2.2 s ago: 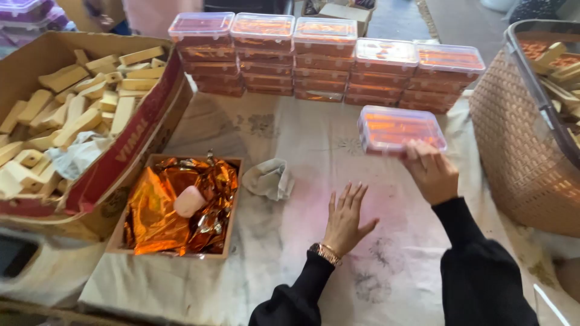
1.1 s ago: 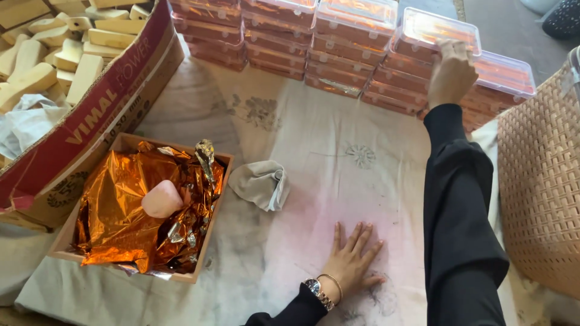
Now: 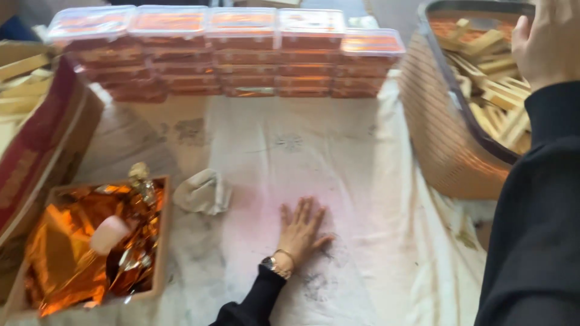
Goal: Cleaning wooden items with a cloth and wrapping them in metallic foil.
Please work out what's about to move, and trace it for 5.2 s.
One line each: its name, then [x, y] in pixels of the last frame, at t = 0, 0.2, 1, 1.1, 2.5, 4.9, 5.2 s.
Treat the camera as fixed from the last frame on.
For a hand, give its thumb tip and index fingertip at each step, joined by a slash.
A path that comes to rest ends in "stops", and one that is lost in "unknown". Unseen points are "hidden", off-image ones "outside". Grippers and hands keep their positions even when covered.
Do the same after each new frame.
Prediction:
left hand: [331, 239]/[322, 206] [328, 241]/[321, 208] [320, 244]/[313, 210] [320, 244]/[312, 210] [318, 242]/[311, 208] [310, 234]/[297, 203] [269, 213]/[255, 193]
right hand: [522, 42]/[526, 21] [557, 73]/outside [511, 61]/[544, 24] [523, 53]/[553, 23] [482, 111]/[494, 94] [424, 76]/[428, 60] [302, 169]/[303, 159]

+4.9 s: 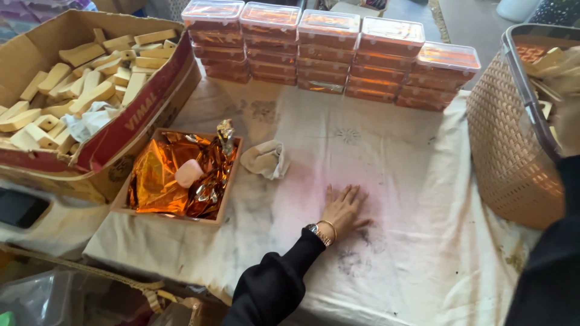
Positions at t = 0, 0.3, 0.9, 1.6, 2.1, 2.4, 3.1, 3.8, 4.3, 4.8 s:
small white cleaning cloth: [266, 159] [266, 159] [266, 159] [266, 159] [342, 186] [386, 184] [386, 194] [399, 188] [387, 181] [370, 193]
slotted wooden block: hidden [366, 158] [369, 181] [378, 176] [378, 176] [378, 176] [389, 179] [377, 175] [381, 172] [386, 185]
slotted wooden block: hidden [367, 151] [373, 168] [374, 160] stops
left hand: [372, 221]/[367, 191] [349, 182]/[342, 163] [337, 180]/[337, 169] [301, 167]/[296, 149] [334, 181]/[340, 173] [344, 178]/[341, 162] [370, 193]/[380, 181] [357, 172]/[362, 161] [350, 185]/[356, 169] [353, 195]/[348, 172]
right hand: [529, 89]/[535, 76] [379, 161]/[383, 153] [341, 177]/[350, 159] [296, 243]/[298, 216] [344, 198]/[361, 173] [396, 185]/[392, 177] [388, 197]/[383, 181] [298, 317]/[272, 270] [388, 198]/[391, 183] [382, 200]/[366, 179]

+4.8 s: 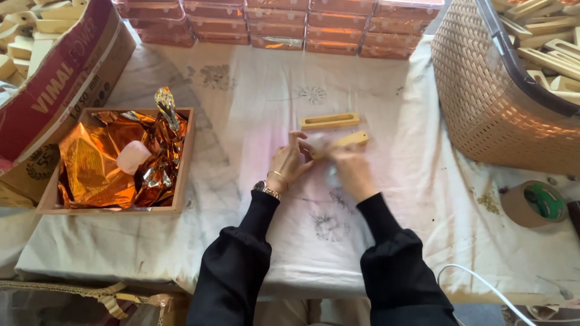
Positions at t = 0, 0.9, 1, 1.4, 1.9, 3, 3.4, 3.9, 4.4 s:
small white cleaning cloth: [328, 156] [333, 148] [358, 146] [333, 146] [334, 145] [349, 142] [315, 147] stops
right hand: [341, 161]/[323, 142] [346, 164]/[334, 151] [364, 157]/[357, 142] [343, 161]/[333, 145] [345, 159]/[338, 142] [358, 157]/[354, 137] [330, 165]/[322, 146] [324, 170]/[311, 149] [324, 168]/[314, 149]

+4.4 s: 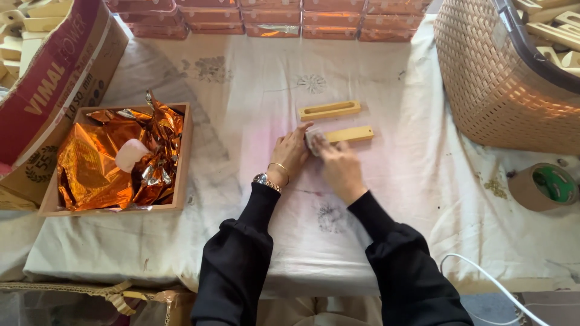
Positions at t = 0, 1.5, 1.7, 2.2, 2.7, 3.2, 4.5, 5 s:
small white cleaning cloth: [314, 140] [361, 129] [324, 137] [326, 142] [321, 141] [321, 140] [348, 137] [355, 132]
left hand: [308, 151]/[309, 121] [314, 138]/[313, 133] [310, 138]/[310, 138] [313, 155]/[312, 141] [310, 154]/[309, 140] stops
right hand: [326, 158]/[315, 140] [371, 136]/[369, 112] [334, 157]/[322, 134] [335, 160]/[324, 140] [333, 157]/[320, 140] [333, 157]/[322, 139] [359, 143]/[351, 133] [353, 150]/[354, 124]

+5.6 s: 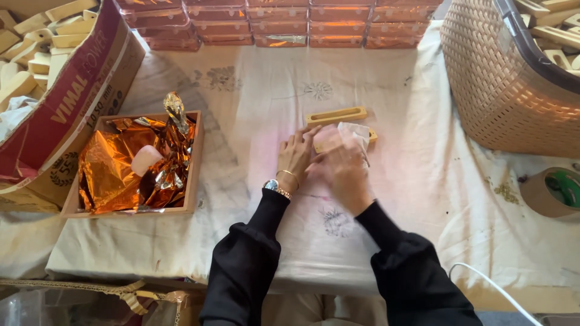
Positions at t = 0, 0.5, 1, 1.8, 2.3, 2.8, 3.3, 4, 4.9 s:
small white cleaning cloth: [354, 139] [352, 152] [352, 152] [352, 152] [352, 152] [352, 152] [337, 151] [352, 142] [375, 148]
left hand: [323, 155]/[316, 128] [321, 153]/[326, 140] [323, 155]/[326, 142] [327, 148]/[332, 136] [330, 145]/[341, 132] [318, 152]/[322, 134] [314, 153]/[315, 138] [320, 156]/[315, 127] [319, 154]/[315, 126]
right hand: [319, 168]/[319, 155] [273, 290]/[245, 227] [272, 290]/[243, 227] [275, 290]/[243, 231] [275, 290]/[243, 231] [285, 237]/[272, 181] [308, 192]/[319, 145] [336, 158]/[347, 135] [376, 165]/[368, 137]

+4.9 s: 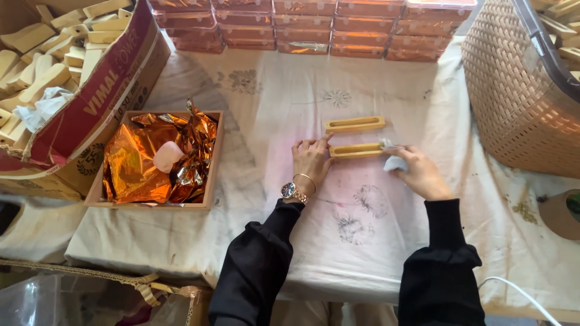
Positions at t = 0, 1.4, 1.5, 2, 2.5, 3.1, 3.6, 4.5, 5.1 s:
small white cleaning cloth: [391, 157] [348, 157] [345, 159] [345, 159] [344, 157] [346, 156] [346, 157] [338, 151] [362, 145]
right hand: [391, 174]/[384, 146] [358, 166]/[345, 152] [355, 166]/[341, 152] [354, 167]/[340, 151] [357, 166]/[343, 152] [356, 167]/[340, 150] [352, 168]/[338, 150] [352, 167]/[334, 151] [369, 161]/[355, 144]

